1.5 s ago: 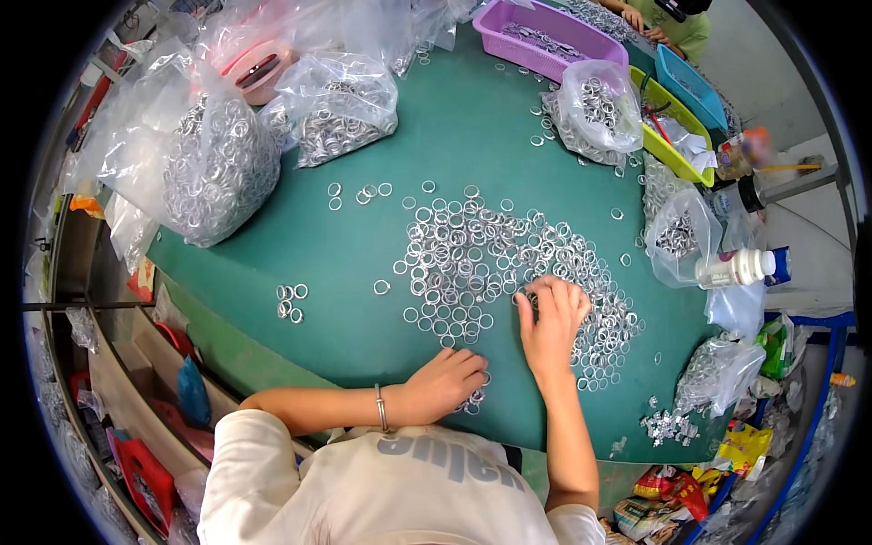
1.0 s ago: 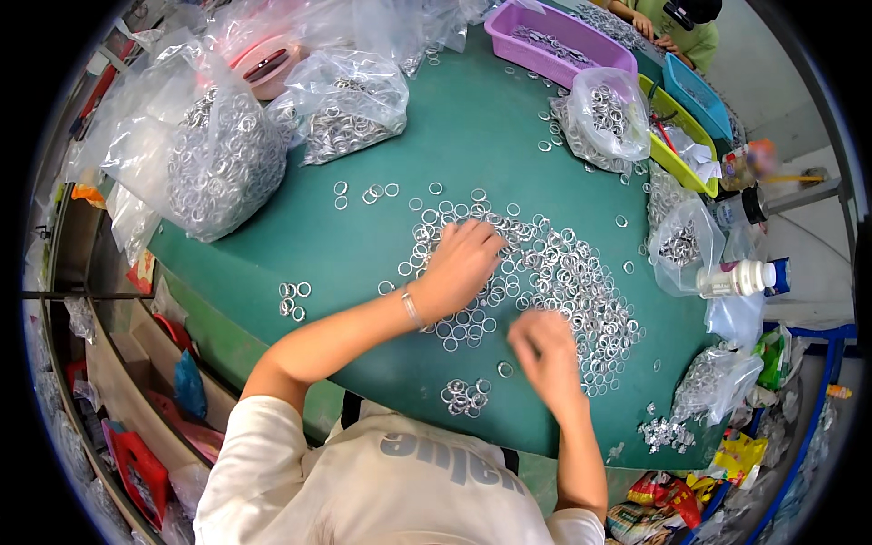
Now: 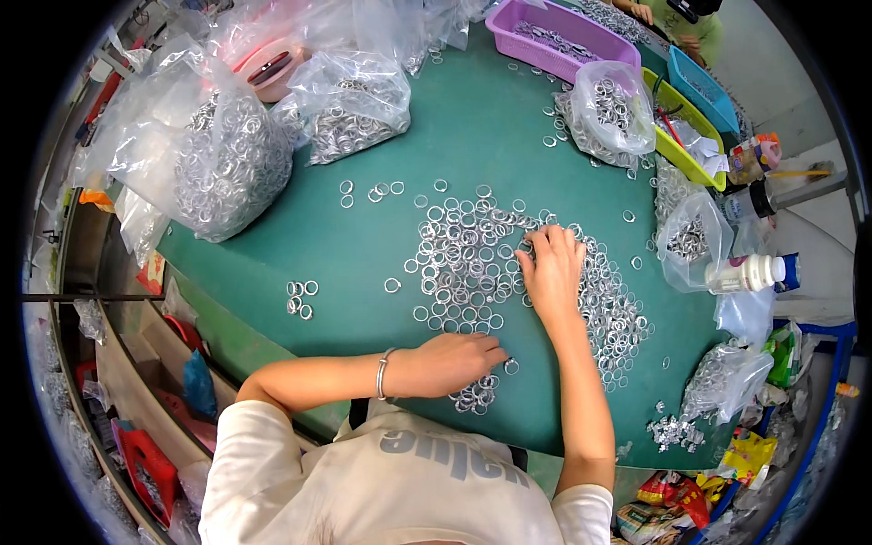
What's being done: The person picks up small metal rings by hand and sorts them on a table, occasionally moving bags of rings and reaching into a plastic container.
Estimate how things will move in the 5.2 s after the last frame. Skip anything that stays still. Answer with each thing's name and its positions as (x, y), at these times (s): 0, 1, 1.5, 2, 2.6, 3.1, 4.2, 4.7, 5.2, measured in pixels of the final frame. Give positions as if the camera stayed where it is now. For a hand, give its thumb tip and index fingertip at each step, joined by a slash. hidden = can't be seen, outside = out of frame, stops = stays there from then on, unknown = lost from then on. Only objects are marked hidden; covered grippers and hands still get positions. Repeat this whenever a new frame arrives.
left hand: (483, 372)/(492, 362) (487, 268)/(497, 255) (447, 227)/(453, 214) (473, 260)/(482, 240) (479, 249)/(482, 241) (475, 357)/(485, 347) (483, 230)/(485, 223) (492, 239)/(496, 234) (491, 327)/(489, 321)
right hand: (523, 249)/(529, 237) (518, 353)/(518, 354) (529, 278)/(535, 270) (513, 267)/(518, 259) (516, 250)/(516, 244) (510, 284)/(510, 273) (509, 221)/(509, 211) (518, 367)/(518, 358) (534, 227)/(534, 222)

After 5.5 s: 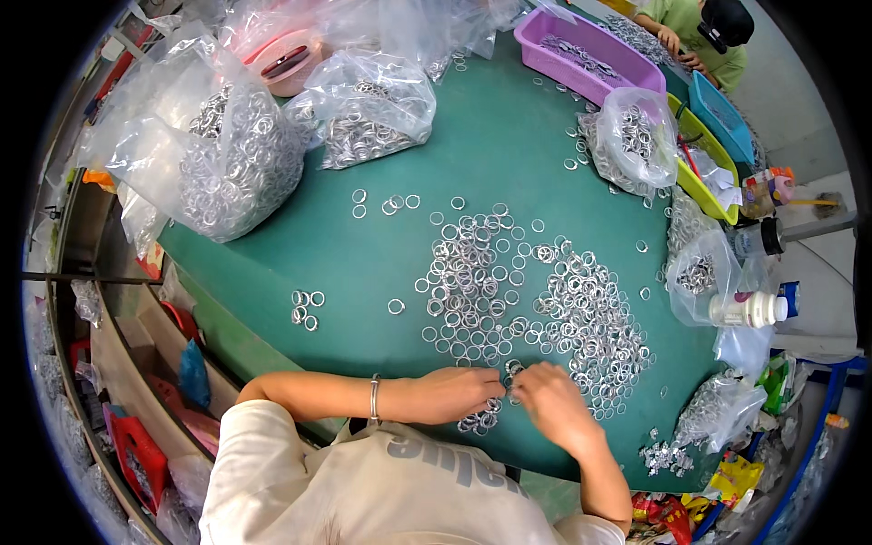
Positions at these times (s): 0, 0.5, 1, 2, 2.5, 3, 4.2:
left hand: (483, 410)/(493, 399) (488, 418)/(509, 405) (497, 417)/(517, 406) (454, 261)/(462, 246) (450, 250)/(450, 242) (469, 393)/(480, 385) (450, 269)/(452, 259)
right hand: (523, 386)/(525, 380) (557, 245)/(559, 240) (552, 263)/(559, 256) (519, 361)/(517, 357) (485, 245)/(485, 235) (508, 380)/(507, 373) (541, 292)/(541, 281)

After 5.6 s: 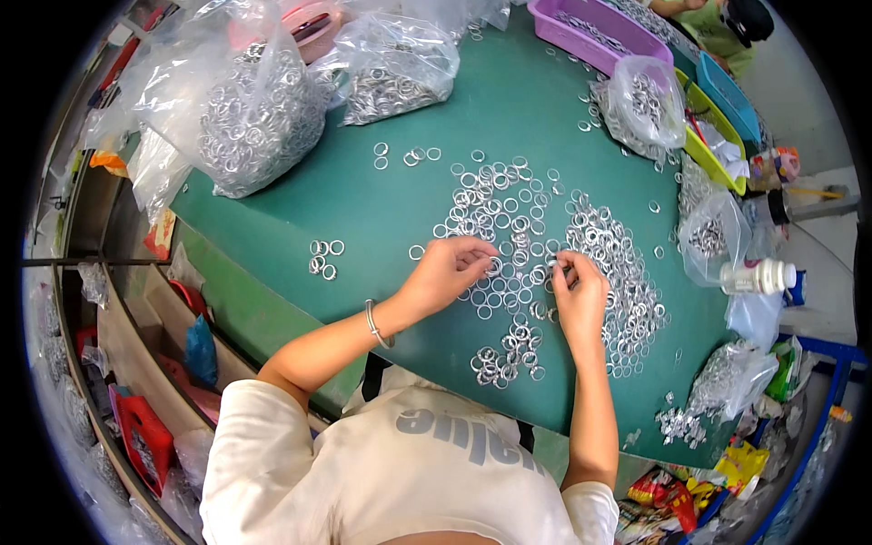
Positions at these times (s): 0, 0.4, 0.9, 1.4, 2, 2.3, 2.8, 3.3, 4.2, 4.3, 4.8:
handful of small metal rings: (507, 358) (507, 358) (507, 358) (507, 358) (509, 362) (505, 362) (503, 360) (485, 384) (454, 390) (448, 386) (286, 284)
left hand: (488, 264)/(494, 255) (508, 328)/(520, 321) (476, 303)/(499, 290) (489, 325)/(517, 309) (477, 365)/(511, 340) (441, 408)/(459, 412) (479, 373)/(500, 404) (478, 356)/(509, 383) (473, 360)/(484, 380) (463, 357)/(475, 381) (290, 235)/(306, 240)
right hand: (560, 270)/(560, 258) (533, 351)/(534, 334) (514, 365)/(525, 335) (535, 317)/(542, 297) (516, 380)/(532, 341) (503, 390)/(524, 333) (505, 384)/(523, 342) (465, 433)/(480, 394) (457, 429)/(440, 418) (463, 416)/(451, 408) (500, 371)/(492, 364)

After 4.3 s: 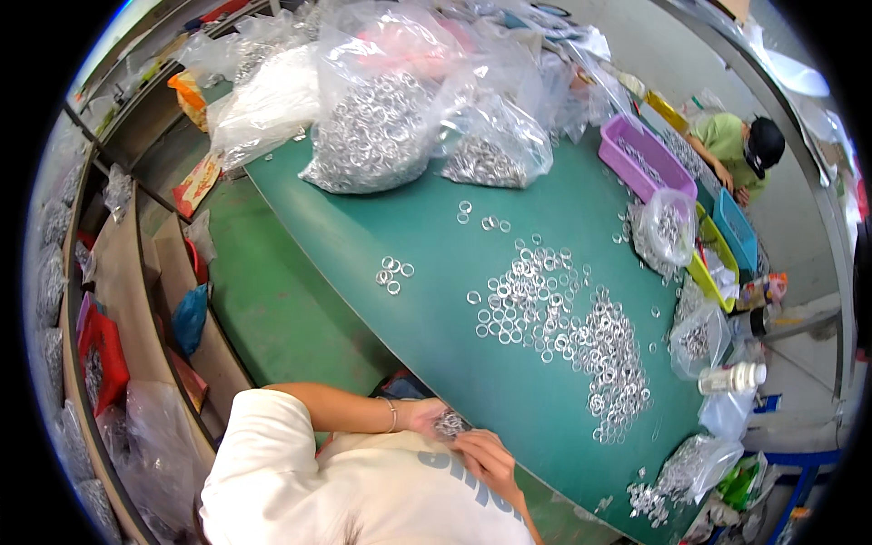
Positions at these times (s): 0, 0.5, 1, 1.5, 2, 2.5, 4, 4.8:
handful of small metal rings: (450, 425) (383, 274) hidden hidden hidden hidden hidden hidden
left hand: (466, 405)/(473, 428) (397, 238)/(407, 248) (400, 46)/(385, 46) (490, 283)/(506, 260) (506, 294)/(517, 286) (496, 296)/(503, 291) (458, 404)/(487, 386) (469, 396)/(489, 373)
right hand: (466, 449)/(459, 438) (505, 418)/(499, 411) (499, 414)/(496, 409) (495, 336)/(511, 302) (564, 326)/(568, 318) (570, 328)/(576, 313) (514, 327)/(518, 318) (518, 345)/(520, 341)

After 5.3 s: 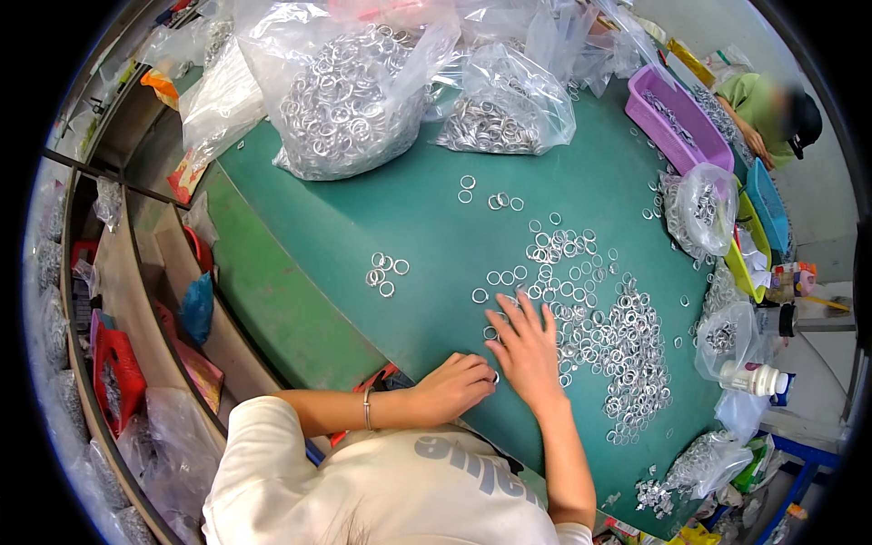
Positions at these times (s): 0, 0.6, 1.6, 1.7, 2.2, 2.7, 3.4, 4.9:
left hand: (481, 402)/(490, 392) (492, 228)/(514, 203) (502, 259)/(516, 243) (489, 268)/(502, 251) (508, 319)/(525, 306) (474, 383)/(496, 377) (482, 421)/(507, 420) (538, 308)/(564, 297)
right hand: (493, 340)/(495, 315) (537, 273)/(562, 241) (544, 276)/(547, 266) (547, 303)/(551, 291) (573, 345)/(582, 336) (589, 314)/(592, 302) (609, 319)/(614, 317) (584, 388)/(595, 376)

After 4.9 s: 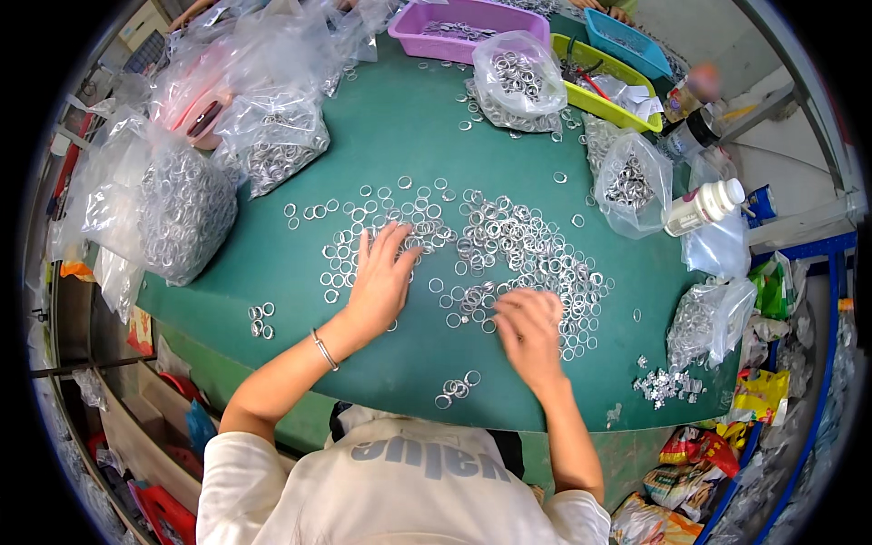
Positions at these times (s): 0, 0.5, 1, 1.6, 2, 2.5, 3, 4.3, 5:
left hand: (406, 275)/(422, 251) (408, 294)/(431, 276) (455, 316)/(469, 291) (436, 307)/(458, 289) (477, 340)/(498, 325) (448, 307)/(467, 291) (477, 401)/(494, 380) (435, 261)/(443, 247) (442, 269)/(447, 251)
right hand: (495, 323)/(498, 306) (548, 308)/(553, 296) (511, 313)/(517, 308) (551, 300)/(556, 295) (542, 295)/(549, 287) (558, 304)/(557, 298) (515, 342)/(517, 319) (501, 273)/(507, 269) (482, 349)/(481, 341)

